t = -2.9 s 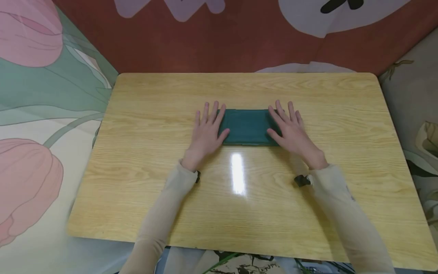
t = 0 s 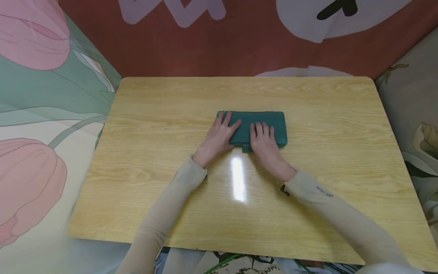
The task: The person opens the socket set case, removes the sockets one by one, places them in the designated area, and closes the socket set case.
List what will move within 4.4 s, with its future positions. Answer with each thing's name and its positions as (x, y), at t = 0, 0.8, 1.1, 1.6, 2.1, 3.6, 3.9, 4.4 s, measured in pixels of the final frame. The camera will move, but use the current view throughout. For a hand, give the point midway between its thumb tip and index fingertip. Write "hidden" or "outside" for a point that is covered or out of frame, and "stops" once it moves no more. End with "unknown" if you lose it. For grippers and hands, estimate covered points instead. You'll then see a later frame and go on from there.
left hand: (240, 134) (216, 138) (230, 135) (236, 142) (249, 145) (250, 136) (250, 136) unknown
right hand: (257, 130) (257, 130) (260, 110) (263, 89) (258, 87) (264, 134) stops

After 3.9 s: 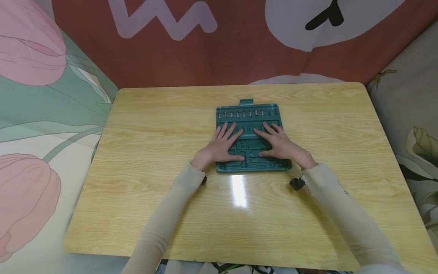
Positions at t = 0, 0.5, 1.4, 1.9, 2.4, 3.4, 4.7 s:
small chrome socket: (263, 113) (263, 113) (263, 113) (262, 113) (262, 113) (282, 114) (283, 115)
right hand: (259, 142) (260, 141) (266, 110) (266, 112) (265, 109) (286, 108) (285, 109)

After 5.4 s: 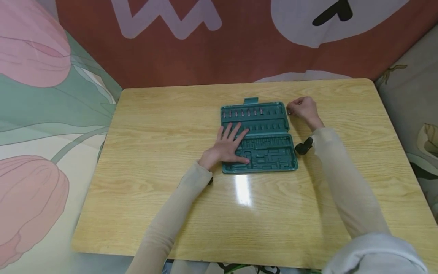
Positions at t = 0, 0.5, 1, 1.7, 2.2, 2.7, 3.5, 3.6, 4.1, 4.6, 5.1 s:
small chrome socket: (261, 111) (261, 111) (261, 112) (261, 110) (264, 107) (274, 106) (294, 111) (293, 112) (292, 111) stops
right hand: (292, 104) (267, 106) (264, 112) (266, 110) (267, 104) (277, 100) (296, 109) stops

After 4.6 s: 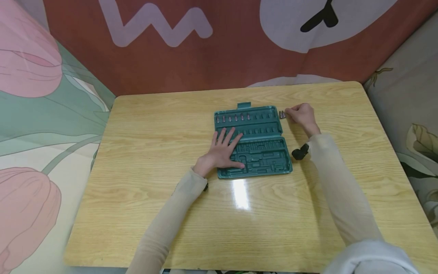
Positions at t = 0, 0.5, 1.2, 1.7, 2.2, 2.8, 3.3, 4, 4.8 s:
small chrome socket: (248, 117) (248, 117) (248, 117) (248, 116) (248, 116) (249, 114) (264, 110) (287, 116) (284, 115)
right hand: (289, 111) (290, 112) (254, 113) (252, 115) (250, 111) (252, 110) (268, 104) (289, 111) (286, 113)

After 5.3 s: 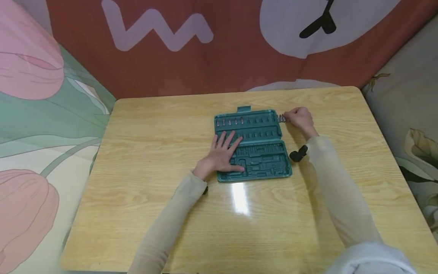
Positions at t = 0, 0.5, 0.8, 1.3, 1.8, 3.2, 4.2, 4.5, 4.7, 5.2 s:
small chrome socket: (242, 121) (242, 121) (242, 121) (242, 121) (241, 121) (246, 119) (289, 118) stops
right hand: (288, 115) (286, 113) (268, 111) (244, 119) (244, 119) (249, 113) (291, 113) stops

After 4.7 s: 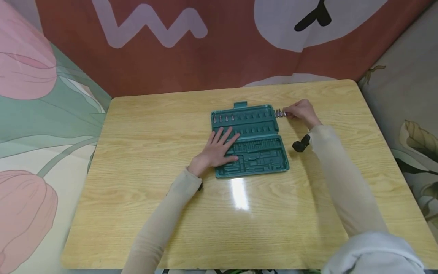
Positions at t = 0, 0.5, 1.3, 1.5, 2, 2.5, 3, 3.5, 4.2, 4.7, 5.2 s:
small chrome socket: (233, 118) (233, 118) (233, 118) (233, 118) (233, 118) (232, 118) (232, 118) (233, 115) (242, 114) (268, 108) (291, 112)
right hand: (286, 111) (286, 111) (292, 102) (280, 101) (239, 113) (236, 116) (234, 114) (235, 111) (243, 109) (271, 101) (292, 106)

